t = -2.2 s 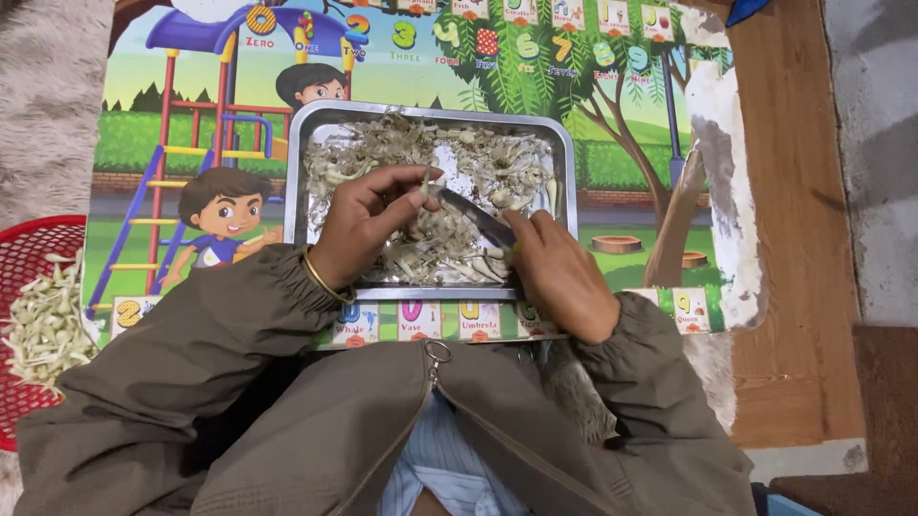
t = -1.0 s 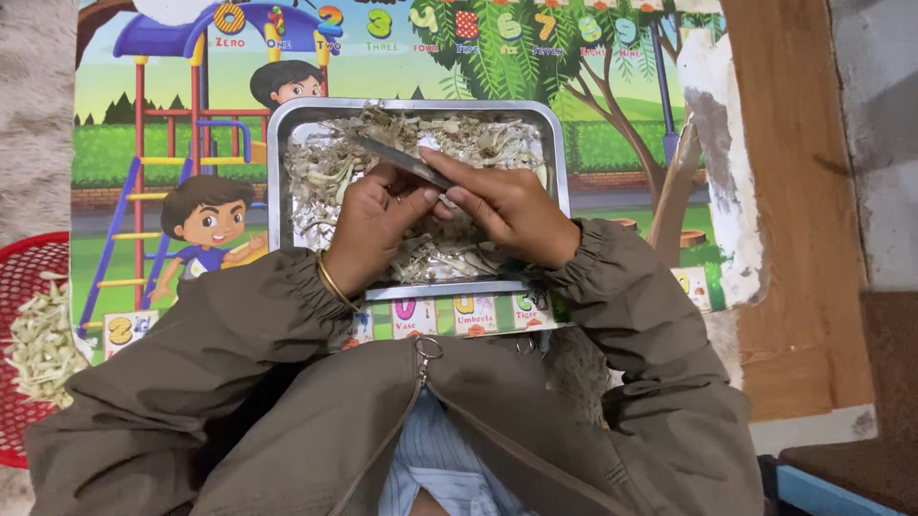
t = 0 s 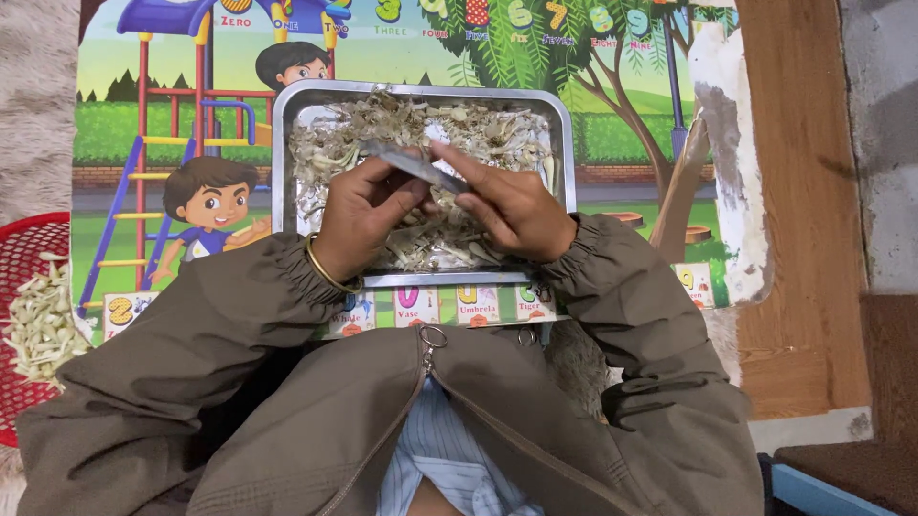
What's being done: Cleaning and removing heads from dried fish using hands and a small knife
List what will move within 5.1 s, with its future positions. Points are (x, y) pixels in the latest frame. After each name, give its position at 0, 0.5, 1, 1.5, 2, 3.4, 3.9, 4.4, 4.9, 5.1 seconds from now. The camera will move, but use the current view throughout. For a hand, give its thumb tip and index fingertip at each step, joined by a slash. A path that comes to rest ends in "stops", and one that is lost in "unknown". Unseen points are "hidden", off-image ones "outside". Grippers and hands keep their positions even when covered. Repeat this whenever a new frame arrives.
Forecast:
small pale tapered clove: (432, 188) (424, 160) (425, 158) (428, 171) (419, 166) (416, 170) (420, 169) (420, 161) (425, 183) (419, 162)
left hand: (422, 188)/(423, 162) (425, 185)/(413, 141) (424, 190)/(415, 150) (426, 192)/(416, 153) (428, 191)/(424, 141) (426, 188)/(426, 138) (417, 186)/(428, 141) (421, 188)/(426, 139) stops
right hand: (460, 202)/(438, 149) (458, 202)/(436, 151) (469, 201)/(449, 149) (454, 207)/(431, 154) (451, 206)/(426, 161) (447, 206)/(420, 163) (449, 205)/(421, 162) (455, 204)/(430, 158) stops

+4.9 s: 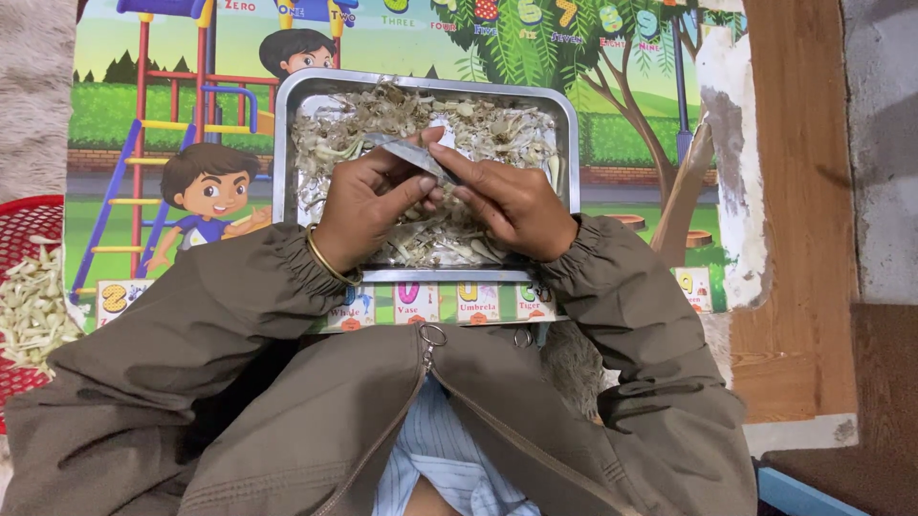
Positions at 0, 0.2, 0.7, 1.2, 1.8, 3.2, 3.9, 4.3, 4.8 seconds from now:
small steel knife: (438, 169) (440, 178) (436, 170) (439, 177) (437, 178) (450, 151) (446, 178) (442, 163) (443, 167)
small pale tapered clove: (433, 178) (427, 157) (433, 181) (432, 181) (428, 158) (429, 167) (430, 158) (431, 171) (430, 173)
left hand: (429, 181)/(433, 137) (430, 184)/(430, 132) (427, 179)/(432, 130) (428, 184)/(430, 129) (430, 180)/(438, 135) (428, 178)/(439, 149) (427, 179)/(441, 148) (427, 176)/(447, 165) (425, 179)/(445, 168)
right hand: (461, 192)/(436, 151) (462, 200)/(439, 153) (458, 192)/(434, 149) (456, 194)/(432, 151) (454, 199)/(431, 150) (467, 180)/(448, 136) (465, 197)/(446, 145) stops

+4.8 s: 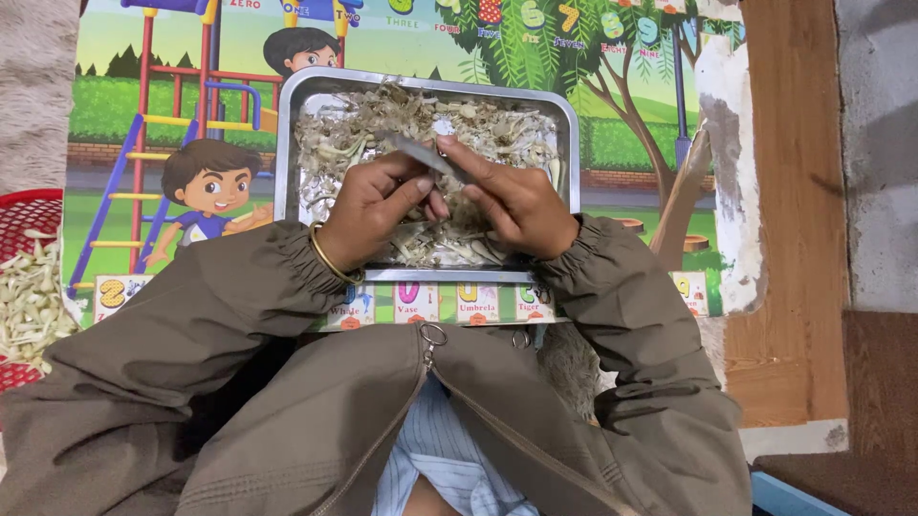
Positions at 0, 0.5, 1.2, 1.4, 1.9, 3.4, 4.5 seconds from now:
small pale tapered clove: (435, 173) (434, 159) (433, 155) (434, 170) (433, 173) (441, 159) (439, 156)
left hand: (430, 179)/(449, 169) (429, 179)/(445, 144) (429, 178)/(449, 158) (431, 178)/(452, 164) (429, 171)/(448, 149) (437, 183)/(441, 151) (431, 182)/(438, 152)

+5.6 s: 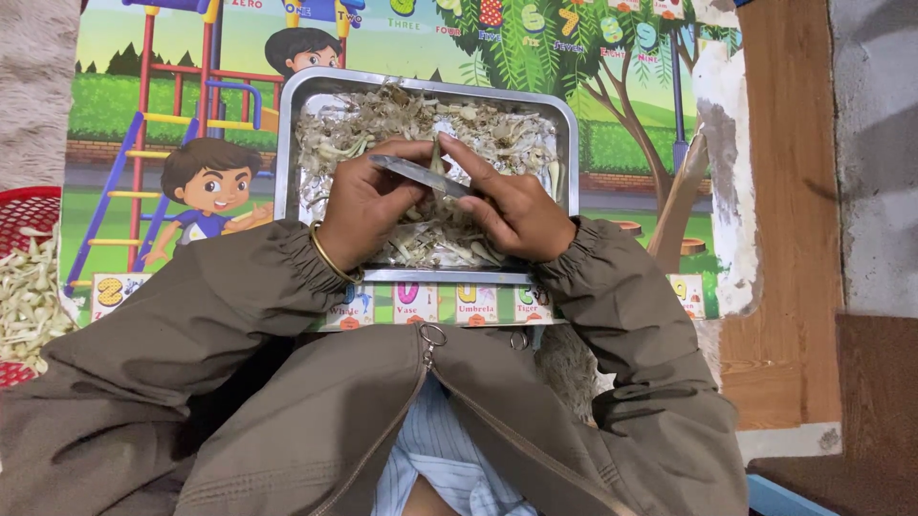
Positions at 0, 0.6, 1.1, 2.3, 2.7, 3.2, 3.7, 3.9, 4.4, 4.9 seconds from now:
small steel knife: (448, 186) (451, 169) (449, 167) (450, 187) (453, 184) (452, 189) (456, 179) (452, 188) (466, 164) (446, 172)
right hand: (464, 203)/(448, 142) (474, 192)/(451, 150) (471, 189)/(448, 150) (472, 203)/(451, 155) (472, 202)/(448, 155) (473, 204)/(453, 150) (471, 199)/(451, 148) (468, 202)/(451, 147) (479, 190)/(460, 135) (463, 194)/(440, 153)

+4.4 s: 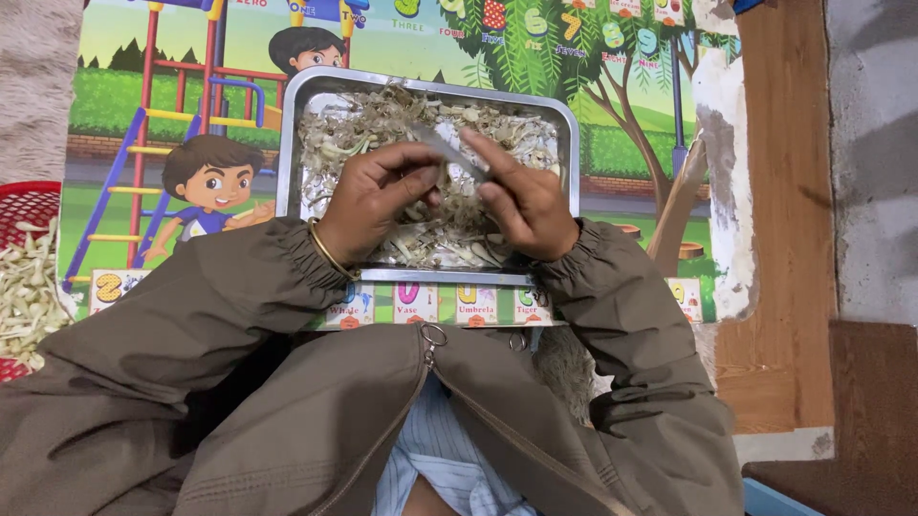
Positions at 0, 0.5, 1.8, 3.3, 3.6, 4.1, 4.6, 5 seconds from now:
small steel knife: (470, 166) (450, 173) (473, 155) (448, 171) (451, 164) (448, 171) (485, 129) (451, 179)
right hand: (483, 192)/(465, 137) (467, 196)/(445, 155) (481, 181)/(471, 126) (463, 192)/(445, 148) (472, 188)/(452, 149) (472, 193)/(450, 155) (500, 159)/(488, 114) (470, 199)/(452, 148)

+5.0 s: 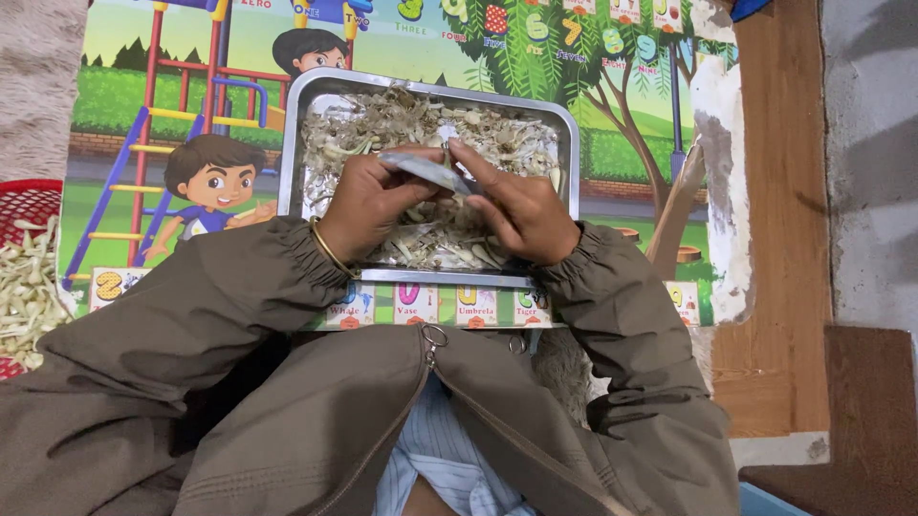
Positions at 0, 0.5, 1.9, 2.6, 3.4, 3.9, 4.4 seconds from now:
small steel knife: (453, 181) (451, 173) (444, 184) (439, 204) (459, 185) (451, 177) (448, 171)
small pale tapered clove: (448, 161) (450, 183) (438, 157) (423, 152) (437, 156) (445, 159) (446, 179)
left hand: (440, 182)/(447, 157) (441, 182)/(445, 162) (444, 180)/(443, 141) (413, 138)/(422, 147) (435, 172)/(446, 144) (439, 180)/(449, 152) (441, 184)/(444, 153)
right hand: (472, 201)/(455, 150) (473, 196)/(453, 158) (471, 204)/(446, 173) (465, 218)/(436, 194) (472, 198)/(469, 167) (470, 201)/(448, 159) (469, 198)/(449, 158)

